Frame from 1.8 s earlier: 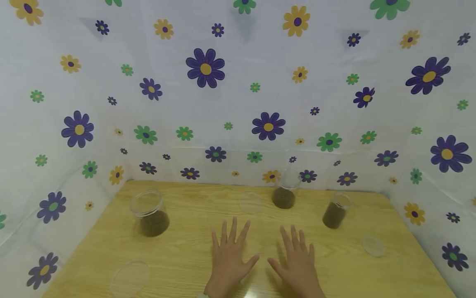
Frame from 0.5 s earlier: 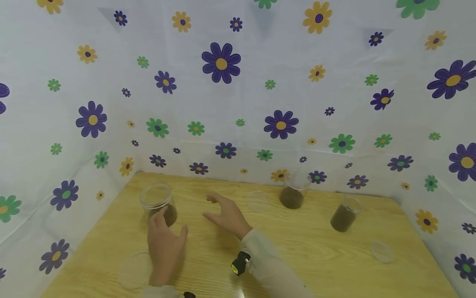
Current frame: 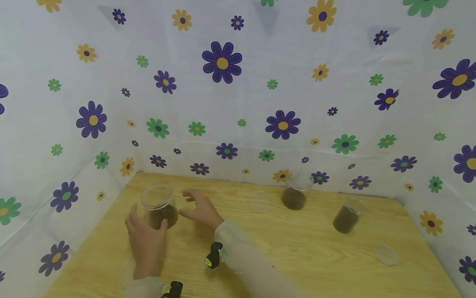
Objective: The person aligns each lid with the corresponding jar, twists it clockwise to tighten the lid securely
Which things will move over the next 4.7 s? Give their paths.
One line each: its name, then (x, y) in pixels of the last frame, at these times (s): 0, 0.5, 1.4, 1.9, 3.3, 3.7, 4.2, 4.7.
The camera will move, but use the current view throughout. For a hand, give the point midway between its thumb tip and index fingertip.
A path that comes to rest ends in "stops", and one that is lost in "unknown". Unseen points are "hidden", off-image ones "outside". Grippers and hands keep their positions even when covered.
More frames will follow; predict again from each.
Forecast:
wide clear jar of dark beans: (161, 206) (160, 206) (175, 210) (182, 209) (223, 220) (233, 225) (249, 231) (264, 236)
left hand: (150, 208) (151, 206) (163, 208) (170, 205) (208, 214) (218, 219) (233, 223) (247, 229)
right hand: (177, 197) (170, 196) (182, 199) (187, 199) (224, 209) (234, 216) (249, 222) (263, 228)

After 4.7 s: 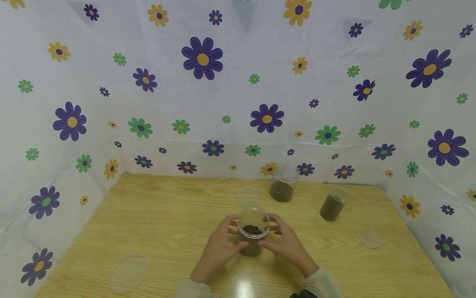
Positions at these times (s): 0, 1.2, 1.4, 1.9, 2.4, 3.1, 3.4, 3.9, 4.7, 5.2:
wide clear jar of dark beans: (253, 231) (273, 237) (273, 237) (273, 237) (273, 237) (276, 235) (277, 232) (271, 234) (265, 236) (265, 236)
large clear round lid: (127, 274) (127, 274) (127, 274) (127, 274) (127, 274) (131, 273) (132, 272) (131, 272) (147, 260) (170, 254)
left hand: (236, 225) (246, 227) (230, 228) (161, 238) (121, 259) (129, 261) (129, 263) (129, 265) (142, 251) (164, 246)
right hand: (252, 223) (270, 228) (269, 228) (266, 229) (264, 231) (267, 230) (267, 228) (264, 229) (260, 231) (259, 230)

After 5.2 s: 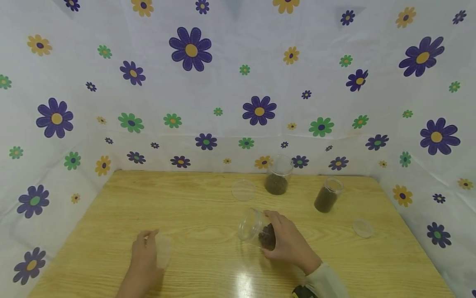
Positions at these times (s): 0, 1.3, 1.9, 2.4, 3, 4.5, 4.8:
large clear round lid: (160, 251) (172, 249) (180, 246) (191, 245) (200, 250) (225, 227) (234, 228)
left hand: (158, 243) (165, 240) (177, 235) (187, 236) (193, 239) (226, 217) (234, 220)

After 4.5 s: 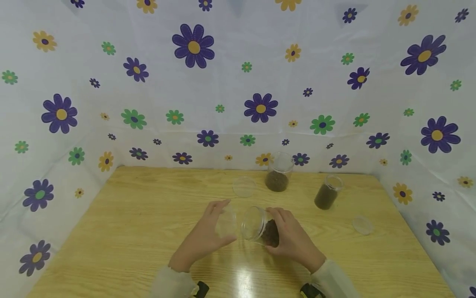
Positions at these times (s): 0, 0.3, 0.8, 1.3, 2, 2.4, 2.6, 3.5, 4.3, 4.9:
large clear round lid: (226, 222) (235, 223) (246, 223) (249, 223) stops
left hand: (227, 213) (235, 215) (244, 214) (247, 214) (248, 215) (248, 215) (248, 215) (249, 214) (245, 218) (246, 220)

